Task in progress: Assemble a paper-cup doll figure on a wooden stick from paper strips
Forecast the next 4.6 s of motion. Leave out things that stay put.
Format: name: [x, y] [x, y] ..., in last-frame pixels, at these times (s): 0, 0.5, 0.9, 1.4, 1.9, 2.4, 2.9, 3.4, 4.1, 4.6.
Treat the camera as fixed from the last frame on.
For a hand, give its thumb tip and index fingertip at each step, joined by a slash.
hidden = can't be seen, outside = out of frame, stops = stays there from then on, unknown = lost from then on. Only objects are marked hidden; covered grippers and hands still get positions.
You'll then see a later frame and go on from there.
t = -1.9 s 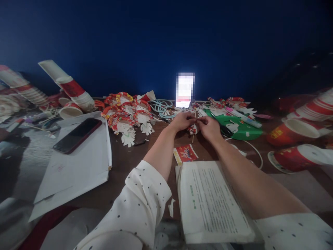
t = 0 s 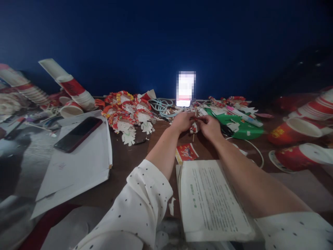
left hand: [193, 120]/[197, 119] [194, 120]/[197, 119] [194, 119]/[198, 118] [194, 119]/[198, 118] [194, 119]/[198, 118] [194, 119]/[197, 116] [193, 111]/[194, 115] [193, 118]/[196, 116] stops
right hand: [197, 120]/[196, 119] [197, 120]/[197, 119] [197, 120]/[197, 118] [201, 117]/[199, 118] [204, 114]/[201, 112] [196, 118]/[195, 114] [196, 119]/[195, 116] stops

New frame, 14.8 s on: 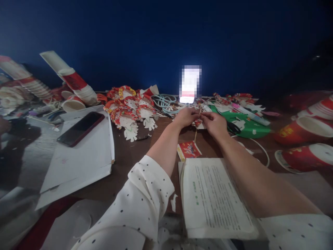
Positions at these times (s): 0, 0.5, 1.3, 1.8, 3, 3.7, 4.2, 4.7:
right hand: [200, 115]/[200, 114] [201, 116]/[200, 114] [201, 116]/[199, 114] [201, 117]/[199, 114] [203, 114]/[202, 112] [204, 112]/[203, 111] [200, 113]/[200, 109] [204, 108]/[204, 107]

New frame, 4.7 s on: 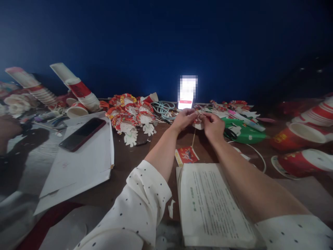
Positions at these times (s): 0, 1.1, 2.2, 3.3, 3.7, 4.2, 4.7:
left hand: [200, 114]/[198, 112] [196, 117]/[201, 113] [196, 119]/[195, 120] [196, 118]/[198, 118] [196, 119]/[198, 118] [196, 118]/[199, 117] [197, 119]/[201, 118]

